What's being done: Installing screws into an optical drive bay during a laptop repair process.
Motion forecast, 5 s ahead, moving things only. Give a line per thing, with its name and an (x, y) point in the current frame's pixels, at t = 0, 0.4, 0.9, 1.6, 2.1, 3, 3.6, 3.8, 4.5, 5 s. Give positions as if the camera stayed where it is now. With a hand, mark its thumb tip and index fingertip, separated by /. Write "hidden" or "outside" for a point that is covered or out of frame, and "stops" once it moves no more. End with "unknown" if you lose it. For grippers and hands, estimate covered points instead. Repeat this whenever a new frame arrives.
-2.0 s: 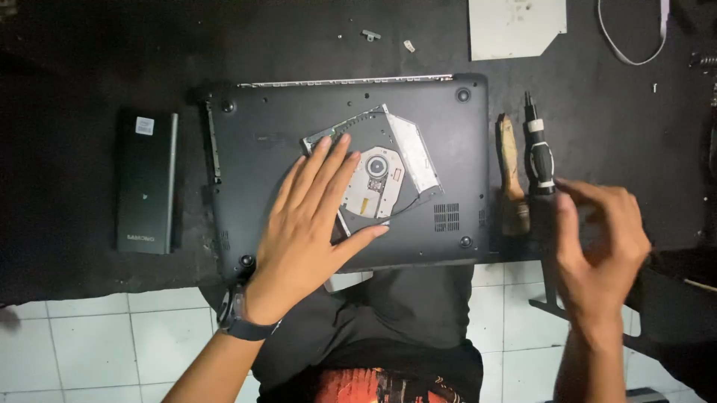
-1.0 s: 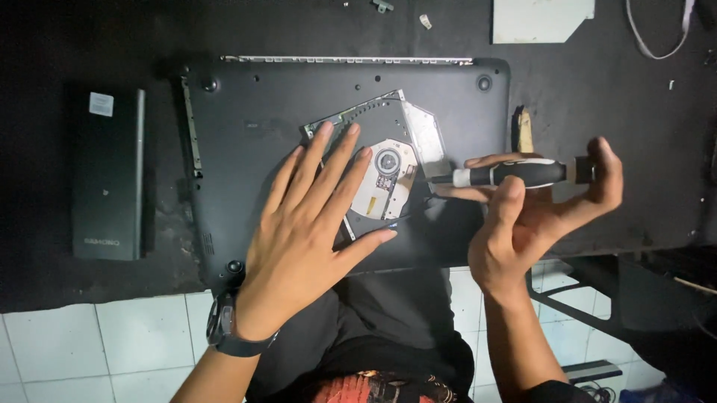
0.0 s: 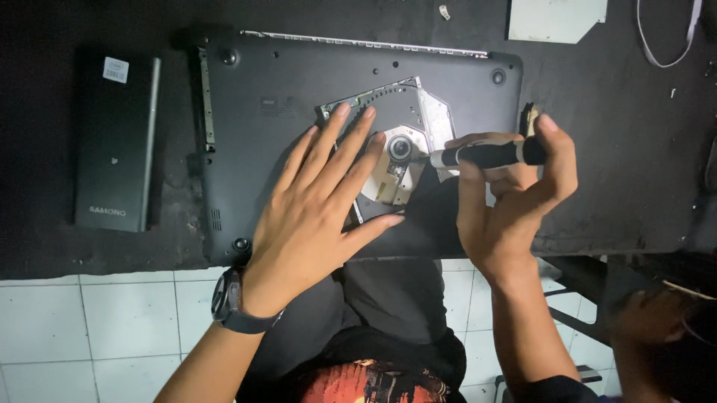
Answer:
black and white screwdriver: (485, 154) (484, 148) (462, 157) (455, 164) (437, 193) (442, 200) (441, 203) (462, 173) (486, 143) (477, 136)
right hand: (473, 164)/(543, 136) (470, 157)/(530, 126) (445, 171)/(498, 136) (435, 173)/(488, 145) (420, 198)/(476, 174) (429, 194)/(474, 199) (425, 201)/(466, 203) (444, 166)/(496, 162) (461, 145)/(544, 117) (457, 143)/(528, 114)

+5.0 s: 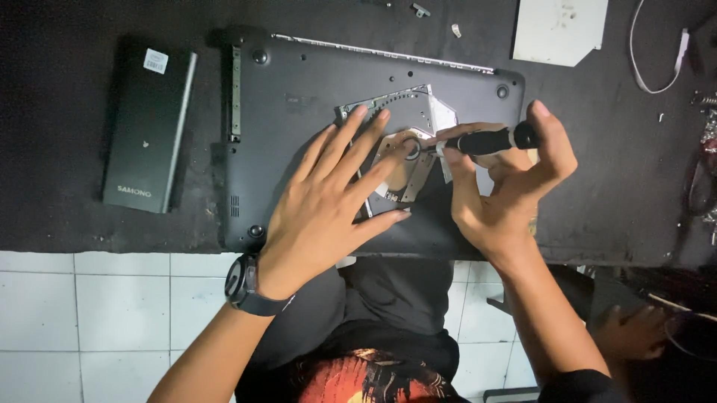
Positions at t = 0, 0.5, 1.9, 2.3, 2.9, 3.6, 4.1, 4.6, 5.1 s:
black and white screwdriver: (484, 142) (482, 142) (468, 129) (518, 146) (483, 146) (478, 150) (477, 150) (475, 146) (497, 139)
left hand: (407, 213)/(411, 138) (408, 211)/(411, 149) (409, 208)/(415, 149) (410, 211)/(414, 143) (411, 209)/(413, 139) (410, 211)/(414, 140) (409, 211)/(415, 141) (409, 210)/(413, 151) (408, 211)/(409, 159)
right hand: (465, 149)/(530, 124) (459, 147)/(531, 122) (444, 133)/(508, 104) (477, 137)/(585, 127) (455, 148)/(536, 126) (449, 148)/(518, 127) (449, 152)/(524, 128) (449, 150)/(520, 133) (464, 133)/(556, 124)

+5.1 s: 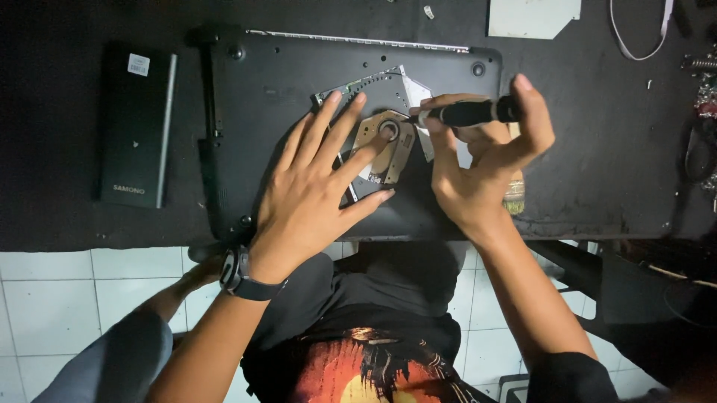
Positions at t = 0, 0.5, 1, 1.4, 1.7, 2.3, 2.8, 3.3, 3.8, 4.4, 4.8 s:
black and white screwdriver: (465, 113) (450, 117) (481, 117) (448, 153) (441, 164) (441, 162) (424, 175) (424, 158) (421, 171) (420, 172) (430, 155)
left hand: (389, 191)/(386, 140) (389, 190)/(383, 140) (390, 190)/(390, 124) (390, 194)/(372, 111) stops
right hand: (436, 110)/(516, 92) (431, 122)/(491, 97) (447, 113)/(530, 97) (421, 166)/(491, 123) (428, 175)/(483, 150) (420, 171)/(484, 140) (415, 179)/(442, 163) (410, 166)/(447, 149) (412, 179)/(443, 171) (410, 178)/(446, 164) (418, 156)/(450, 141)

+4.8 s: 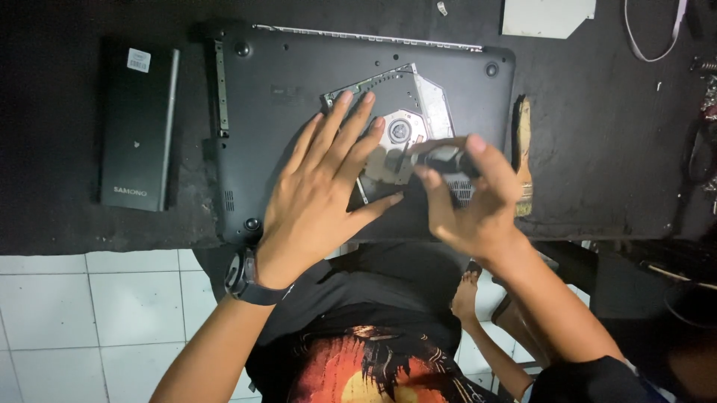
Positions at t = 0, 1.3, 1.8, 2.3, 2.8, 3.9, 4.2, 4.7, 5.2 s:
black and white screwdriver: (446, 162) (499, 107) (567, 121) (622, 161) (615, 164) (562, 176) (551, 176) (603, 153) (672, 110)
left hand: (402, 198)/(385, 118) (401, 196)/(388, 120) (401, 196)/(388, 116) (402, 207)/(390, 114) (402, 201)/(356, 96) (403, 195)/(366, 101) stops
right hand: (431, 161)/(471, 152) (468, 114)/(552, 85) (518, 118)/(653, 109) (573, 156)/(698, 151) (598, 164)/(660, 148) (507, 172)/(618, 171) (490, 171)/(593, 176) (544, 148)/(684, 147) (615, 113)/outside

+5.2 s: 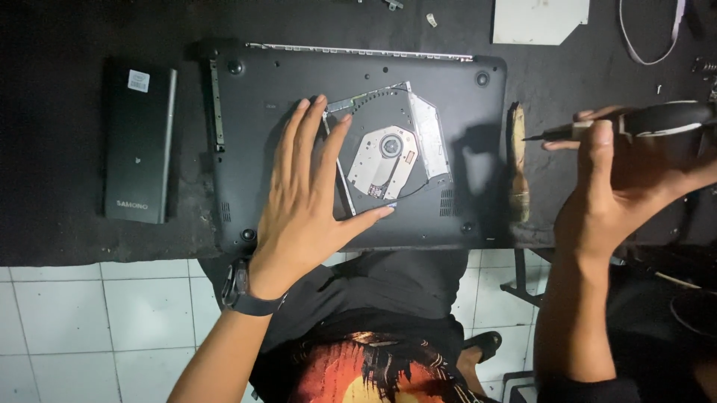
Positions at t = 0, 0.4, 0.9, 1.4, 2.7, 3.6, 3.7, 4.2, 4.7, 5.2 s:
black and white screwdriver: (655, 121) (468, 121) (534, 115) (551, 108) (393, 320) (92, 184) (93, 179) (69, 212) (303, 298) (354, 271)
dark Samono screwdriver bit case: (139, 144) (139, 144) (139, 144) (139, 144) (139, 144) (136, 148) (136, 147) (146, 172) (365, 267) (384, 327)
small metal screwdriver bit: hidden hidden hidden hidden (444, 302) (526, 59) stops
left hand: (391, 209)/(346, 117) (391, 209)/(349, 116) (390, 212)/(358, 129) (386, 211)/(359, 130) (397, 328)/(393, 312) (162, 180)/(99, 181) (161, 177)/(102, 179) (158, 196)/(102, 203) (369, 291)/(309, 298) (335, 275)/(374, 250)
right hand: (603, 122)/outside (482, 145)/(523, 94) (536, 142)/(575, 86) (455, 196)/(381, 180) (451, 326)/(437, 292) (535, 60)/(539, 62) (529, 61)/(534, 60) (554, 132)/(538, 131) (409, 218)/(403, 200) (422, 258)/(416, 270)

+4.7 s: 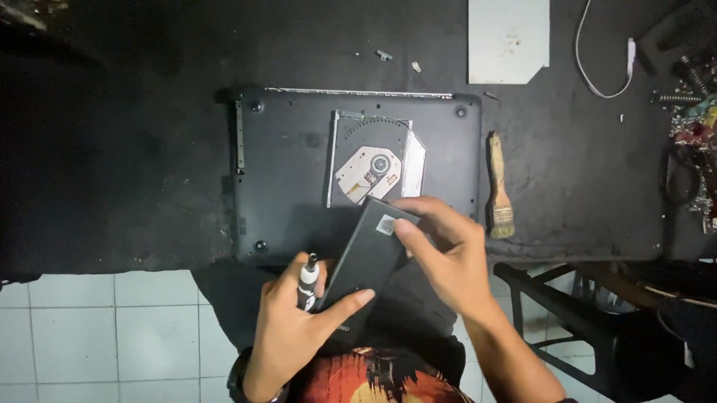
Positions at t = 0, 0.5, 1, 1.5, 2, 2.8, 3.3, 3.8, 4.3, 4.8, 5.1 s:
black and white screwdriver: (307, 291) (351, 271) (367, 294) (364, 294) (349, 279) (348, 289) (329, 275) (100, 159) (157, 131) (339, 263) (339, 257)
dark Samono screwdriver bit case: (362, 269) (380, 321) (392, 339) (388, 339) (378, 321) (369, 330) (362, 325) (151, 201) (182, 178) (177, 172) (177, 172)
small metal screwdriver bit: hidden hidden hidden hidden (404, 238) (447, 197) (445, 215) (444, 232) (446, 217) (411, 254) (404, 253)
left hand: (365, 291)/(313, 297) (335, 277)/(371, 258) (407, 319)/(402, 278) (400, 316)/(406, 288) (387, 292)/(387, 269) (382, 307)/(386, 280) (365, 286)/(360, 269) (150, 158)/(116, 141) (189, 137)/(146, 125) (353, 269)/(372, 235) (355, 261)/(373, 232)
right hand: (398, 224)/(393, 209) (409, 256)/(405, 268) (460, 174)/(453, 186) (453, 162)/(445, 174) (403, 245)/(414, 225) (455, 211)/(433, 176) (413, 258)/(376, 256) (448, 242)/(444, 237) (457, 222)/(451, 217) (421, 260)/(427, 250) (415, 268)/(420, 248)

